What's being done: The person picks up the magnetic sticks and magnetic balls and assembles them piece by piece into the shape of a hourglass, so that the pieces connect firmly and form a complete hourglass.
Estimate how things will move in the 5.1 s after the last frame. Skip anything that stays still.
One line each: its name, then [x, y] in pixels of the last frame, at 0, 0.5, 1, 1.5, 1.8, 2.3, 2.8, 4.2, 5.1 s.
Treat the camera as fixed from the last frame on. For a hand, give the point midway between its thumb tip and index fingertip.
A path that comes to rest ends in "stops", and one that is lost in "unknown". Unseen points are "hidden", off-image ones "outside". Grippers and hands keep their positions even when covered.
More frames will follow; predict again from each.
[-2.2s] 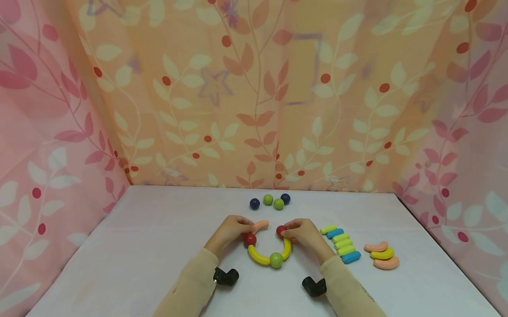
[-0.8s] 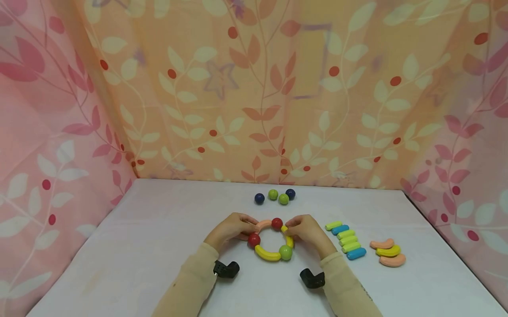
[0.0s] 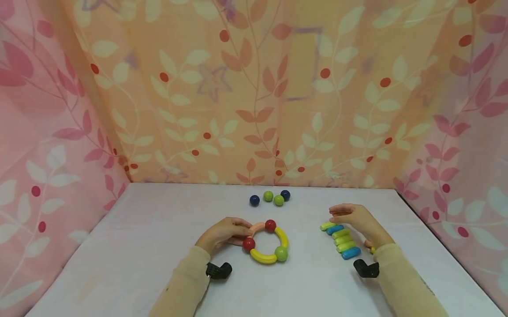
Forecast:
lime green straight magnetic stick: [328, 225] [328, 225] [324, 223] [321, 220] [317, 214] [288, 214] [273, 214] [271, 221] [267, 217]
right hand: [328, 215] [329, 221] [326, 220] [323, 221] [315, 216] [288, 215] [271, 215] [269, 222] [283, 239]

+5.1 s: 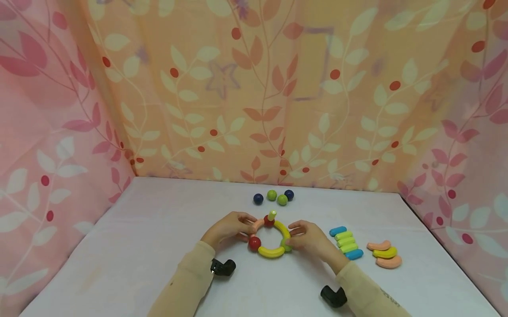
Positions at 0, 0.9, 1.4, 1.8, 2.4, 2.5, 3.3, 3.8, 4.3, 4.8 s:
blue straight magnetic stick: [338, 231] [338, 231] [338, 231] [335, 230] [328, 228] [327, 227] [299, 224] [290, 229] [288, 233] [290, 225]
right hand: [286, 238] [330, 220] [339, 225] [338, 226] [331, 228] [330, 228] [297, 227] [288, 232] [288, 239] [290, 235]

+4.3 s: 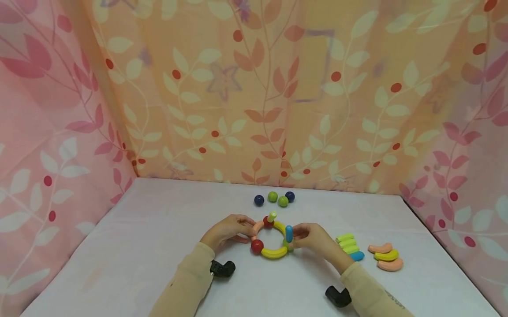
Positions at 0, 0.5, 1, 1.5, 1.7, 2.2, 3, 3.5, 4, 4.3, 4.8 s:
blue straight magnetic stick: [289, 234] [290, 227] stops
lime green straight magnetic stick: [344, 238] [344, 238] [344, 238] [344, 238] [344, 238] [344, 238] [339, 234] [328, 221] [304, 224] [286, 236] [275, 243]
right hand: [289, 240] [291, 236] [292, 234] [314, 225] [326, 225] [345, 231] [340, 232] [327, 223] [302, 225] [286, 236] [274, 244]

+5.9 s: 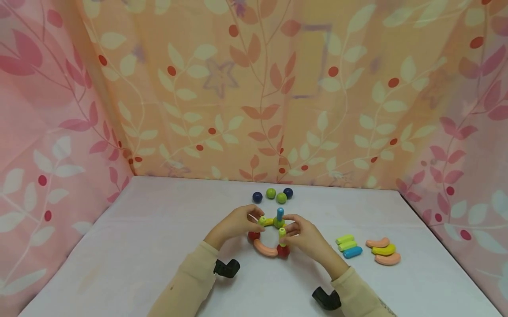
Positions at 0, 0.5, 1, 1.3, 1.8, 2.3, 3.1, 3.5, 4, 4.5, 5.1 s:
left hand: [263, 225] [266, 224] [271, 224] [273, 224] [273, 227] [272, 228] [272, 229] [273, 229] [258, 227] [254, 195] [258, 197]
right hand: [280, 230] [282, 224] [280, 224] [280, 225] [279, 226] [279, 226] [279, 227] [279, 226] [287, 238] stops

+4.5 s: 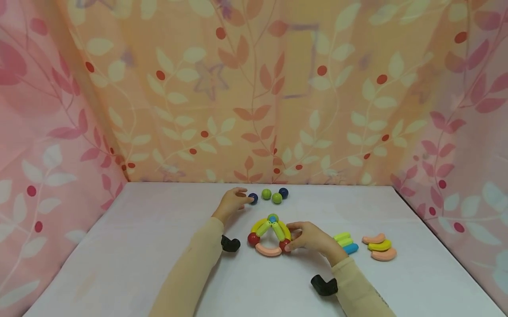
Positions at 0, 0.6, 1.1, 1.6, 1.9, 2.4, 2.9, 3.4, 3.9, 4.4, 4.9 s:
dark blue magnetic ball: [252, 198] [253, 197] [268, 203] [272, 213] stops
left hand: [249, 196] [253, 198] [269, 203] [274, 214] [274, 219] [267, 217] [251, 231] [254, 235] stops
right hand: [285, 239] [285, 238] [285, 238] [285, 237] [285, 238] [285, 238] [285, 237] [294, 230] [326, 224] [340, 230] [339, 234]

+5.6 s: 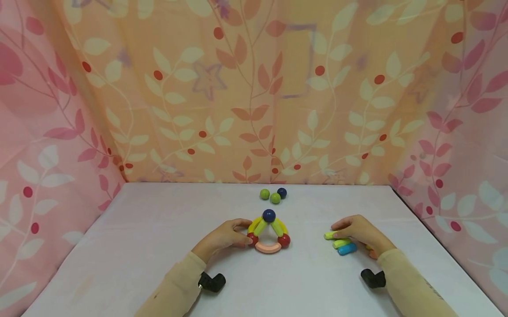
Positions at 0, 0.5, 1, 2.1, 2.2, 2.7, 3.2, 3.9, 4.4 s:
lime green straight magnetic stick: [333, 235] [328, 233] [306, 219] [276, 203] stops
right hand: [333, 234] [330, 235] [304, 221] [275, 205] [275, 205] [300, 213] [321, 222] [338, 230] [341, 235]

